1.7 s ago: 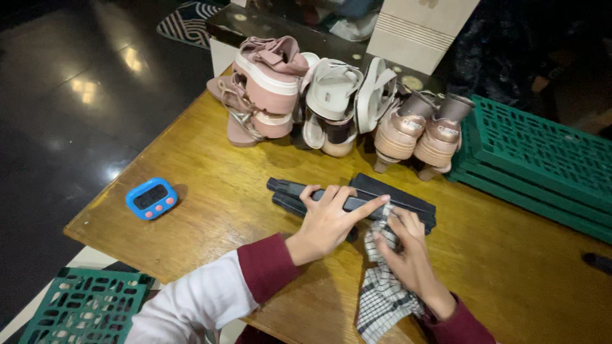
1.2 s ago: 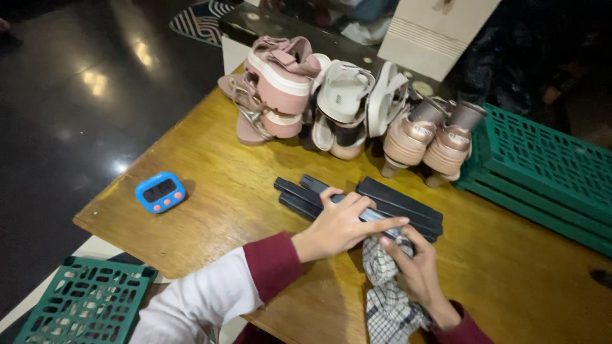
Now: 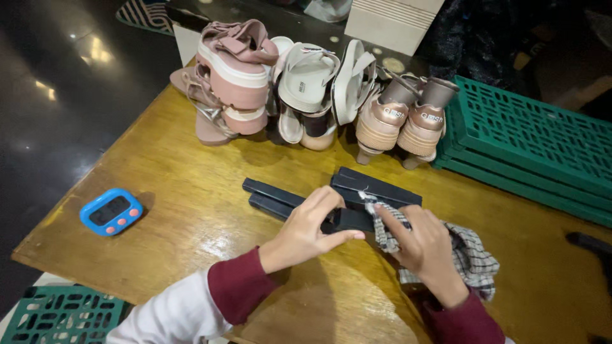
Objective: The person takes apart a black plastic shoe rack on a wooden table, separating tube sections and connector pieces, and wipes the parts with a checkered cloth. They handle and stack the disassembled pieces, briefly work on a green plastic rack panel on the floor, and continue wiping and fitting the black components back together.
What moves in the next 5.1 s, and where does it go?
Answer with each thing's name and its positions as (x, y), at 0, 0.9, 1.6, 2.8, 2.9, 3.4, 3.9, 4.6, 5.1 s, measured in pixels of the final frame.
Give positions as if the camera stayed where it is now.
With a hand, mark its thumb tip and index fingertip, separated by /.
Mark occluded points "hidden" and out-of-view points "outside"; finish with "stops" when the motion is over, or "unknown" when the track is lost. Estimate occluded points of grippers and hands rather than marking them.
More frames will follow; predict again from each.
black plastic tube: (356, 221) (363, 227) (349, 253) (348, 262) (350, 262) (340, 193) (367, 223) (355, 233) (343, 222)
checkered cloth: (445, 248) (444, 238) (429, 255) (412, 267) (413, 266) (403, 251) (404, 251) (419, 250) (408, 258)
left hand: (358, 237)/(340, 209) (338, 244)/(349, 221) (343, 262)/(363, 241) (349, 269)/(359, 238) (344, 262)/(363, 236) (329, 224)/(323, 194) (328, 225)/(333, 221) (348, 255)/(343, 220) (341, 245)/(334, 207)
right hand: (387, 236)/(383, 207) (396, 231)/(385, 205) (366, 259)/(370, 222) (372, 253)/(373, 222) (370, 258)/(373, 224) (375, 223)/(395, 215) (352, 247)/(340, 229) (371, 245)/(364, 222) (396, 230)/(397, 206)

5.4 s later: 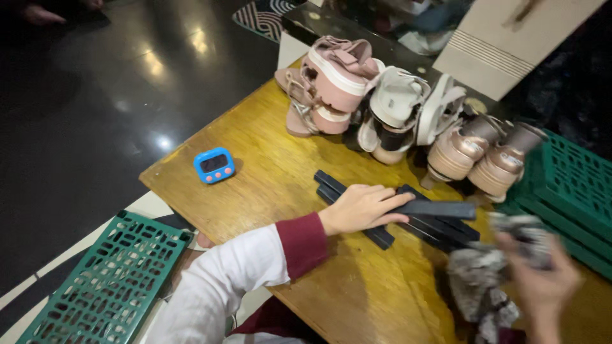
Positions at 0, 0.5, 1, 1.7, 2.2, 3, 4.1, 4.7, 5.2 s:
black plastic tube: (426, 207) (440, 218) (425, 216) (429, 236) (437, 230) (380, 265) (164, 270) (75, 289) (143, 251)
checkered cloth: (488, 272) (476, 272) (468, 278) (480, 297) (496, 308) (487, 316) stops
left hand: (406, 220)/(411, 194) (409, 226)/(423, 197) (404, 223)/(415, 200) (409, 245)/(424, 221) (413, 235)/(425, 213) (369, 270)/(389, 254) (178, 279)/(168, 257) (89, 297)/(60, 282) (145, 265)/(125, 244)
right hand: (504, 235)/(517, 232) (471, 244)/(492, 236) (465, 251)/(472, 233) (475, 280)/(481, 268) (469, 273)/(486, 227) (393, 291)/(398, 265) (187, 290)/(159, 273) (78, 302)/(51, 284) (141, 270)/(120, 248)

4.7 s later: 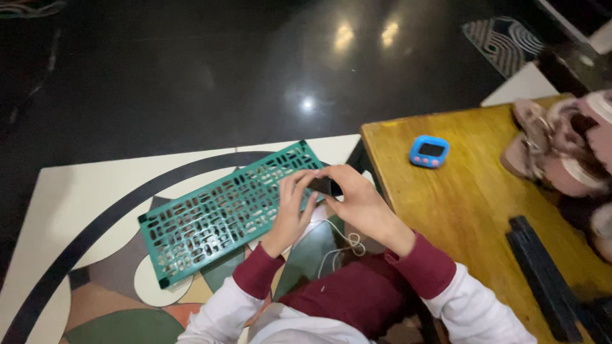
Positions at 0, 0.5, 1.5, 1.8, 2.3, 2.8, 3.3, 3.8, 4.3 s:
black plastic tube: (321, 185) (382, 193) outside outside outside (587, 290) (424, 173) (327, 124) (330, 172)
left hand: (316, 195)/(314, 174) (367, 202)/(371, 178) outside outside outside (558, 308)/outside (413, 187)/(432, 172) (319, 142)/(315, 125) (325, 183)/(325, 168)
right hand: (322, 197)/(320, 173) (375, 205)/(379, 180) outside outside outside (548, 319)/(595, 332) (418, 203)/(436, 186) (319, 132)/(327, 110) (327, 175)/(333, 161)

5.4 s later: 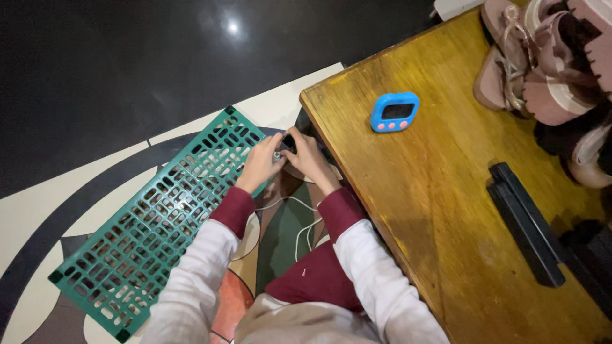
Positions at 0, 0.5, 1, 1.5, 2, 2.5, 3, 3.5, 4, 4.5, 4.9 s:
black plastic tube: (287, 144) (277, 161) (275, 161) (282, 164) (289, 167) stops
left hand: (283, 158)/(282, 134) (275, 176)/(274, 157) (274, 172)/(277, 147) (340, 166)/(348, 137) (391, 198)/(409, 169) (439, 220)/(465, 194) (497, 237)/(532, 221) (536, 256)/(576, 236) (568, 272)/outside (580, 284)/outside (580, 282)/outside
right hand: (282, 151)/(287, 133) (275, 170)/(282, 152) (277, 170)/(279, 146) (343, 169)/(353, 139) (403, 200)/(419, 172) (456, 223)/(480, 200) (512, 246)/(552, 225) (559, 268)/(609, 251) (601, 273)/outside (605, 275)/outside (604, 274)/outside

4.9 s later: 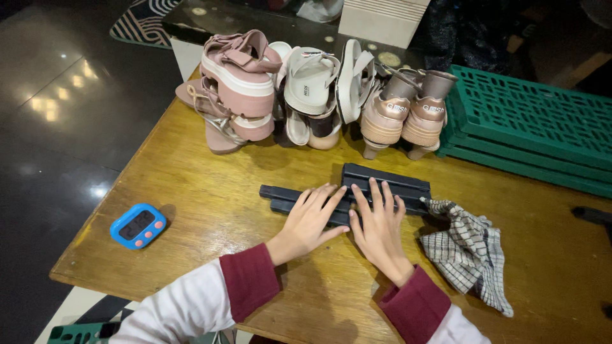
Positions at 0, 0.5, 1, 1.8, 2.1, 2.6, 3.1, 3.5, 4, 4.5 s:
black plastic tube: (384, 203) (384, 203) (376, 202) (359, 203) (355, 199) (360, 195) (362, 193) (360, 195) (353, 208) (314, 165)
checkered cloth: (466, 251) (466, 251) (466, 251) (466, 251) (466, 251) (466, 251) (466, 251) (466, 251) (466, 251) (486, 247)
left hand: (347, 229)/(342, 186) (347, 230)/(345, 190) (346, 225)/(342, 191) (340, 216)/(339, 198) (340, 216)/(337, 198) (338, 213)/(336, 194) (338, 215)/(336, 195) (336, 217)/(337, 194) (327, 231)/(332, 211) (299, 214)/(304, 197)
right hand: (353, 212)/(355, 185) (352, 213)/(354, 189) (356, 213)/(355, 188) (362, 215)/(347, 196) (362, 210)/(355, 192) (378, 202)/(372, 181) (394, 195)/(392, 176) (391, 197)/(389, 178) (374, 210)/(373, 187) (436, 235)/(421, 202)

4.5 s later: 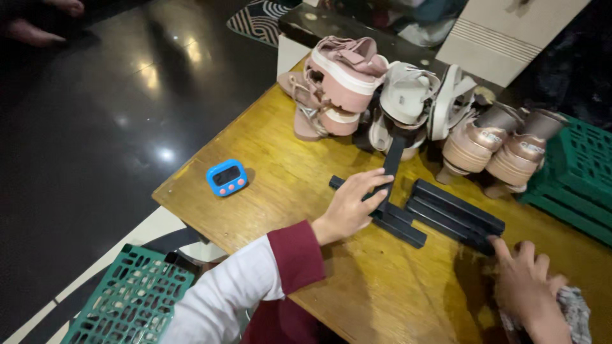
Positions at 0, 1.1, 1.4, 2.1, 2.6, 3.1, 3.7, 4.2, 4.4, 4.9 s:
black plastic tube: (389, 172) (353, 184) (344, 176) (347, 180) (347, 176) (345, 177) (345, 176) (352, 185) (357, 189) (363, 189)
checkered cloth: (564, 311) (437, 235) (434, 234) (429, 234) (431, 235) (430, 229) (423, 226) (430, 231) (438, 234) (437, 234)
left hand: (372, 210)/(387, 193) (375, 198)/(390, 186) (366, 193)/(391, 178) (377, 212)/(391, 192) (379, 210)/(389, 186) (381, 210)/(385, 178) (380, 215)/(381, 177) (380, 220)/(393, 199) (384, 223)/(396, 205) (388, 222)/(399, 202)
right hand: (504, 280)/(495, 240) (400, 207)/(403, 188) (388, 215)/(394, 195) (385, 214)/(391, 208) (393, 214)/(398, 208) (400, 215)/(404, 199) (407, 220)/(399, 198) (398, 218)/(401, 210) (417, 211)/(416, 208) (398, 215)/(414, 204)

